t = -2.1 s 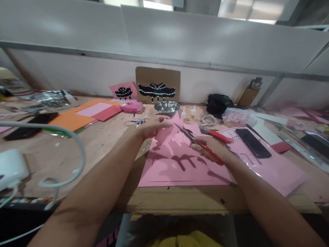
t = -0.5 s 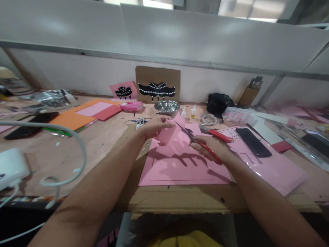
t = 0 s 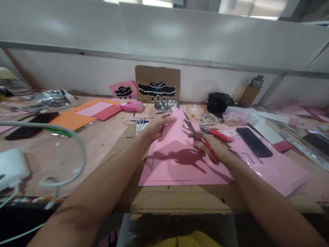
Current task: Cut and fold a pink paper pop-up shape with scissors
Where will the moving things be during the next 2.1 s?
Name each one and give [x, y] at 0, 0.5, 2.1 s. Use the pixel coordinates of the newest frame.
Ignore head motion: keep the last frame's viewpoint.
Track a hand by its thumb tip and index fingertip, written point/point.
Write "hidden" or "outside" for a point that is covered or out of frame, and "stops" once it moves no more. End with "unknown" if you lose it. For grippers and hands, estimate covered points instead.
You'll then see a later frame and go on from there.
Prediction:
pink paper cutout: [174, 126] [176, 124] [185, 131]
left hand: [177, 121]/[175, 118] [175, 114]/[174, 113] [188, 122]/[182, 121]
right hand: [192, 143]/[192, 142] [196, 142]/[196, 144] [201, 146]/[202, 153]

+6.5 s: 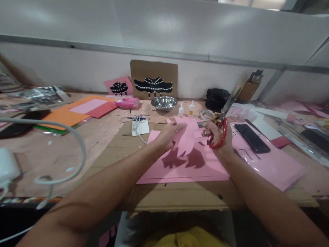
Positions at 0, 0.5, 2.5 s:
red-handled scissors: [222, 120] [207, 124] [220, 121]
pink paper cutout: [187, 134] [189, 135] [180, 129]
left hand: [188, 125]/[185, 124] [189, 129]/[187, 131] [183, 120]/[180, 121]
right hand: [206, 122]/[213, 118] [196, 128]/[205, 118] [211, 117]/[211, 117]

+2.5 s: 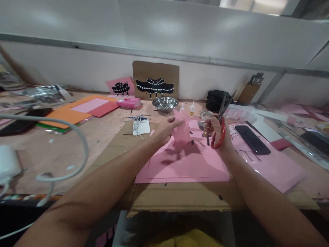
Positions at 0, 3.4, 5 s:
red-handled scissors: [221, 122] hidden [200, 135]
pink paper cutout: [181, 129] [167, 126] hidden
left hand: [185, 120]/[181, 121] [172, 121]/[169, 118] unknown

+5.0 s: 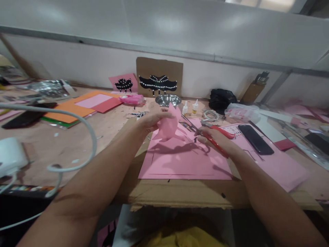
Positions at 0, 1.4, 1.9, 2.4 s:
red-handled scissors: [204, 134] hidden [211, 127] [208, 128]
pink paper cutout: hidden [170, 122] [173, 124] [184, 139]

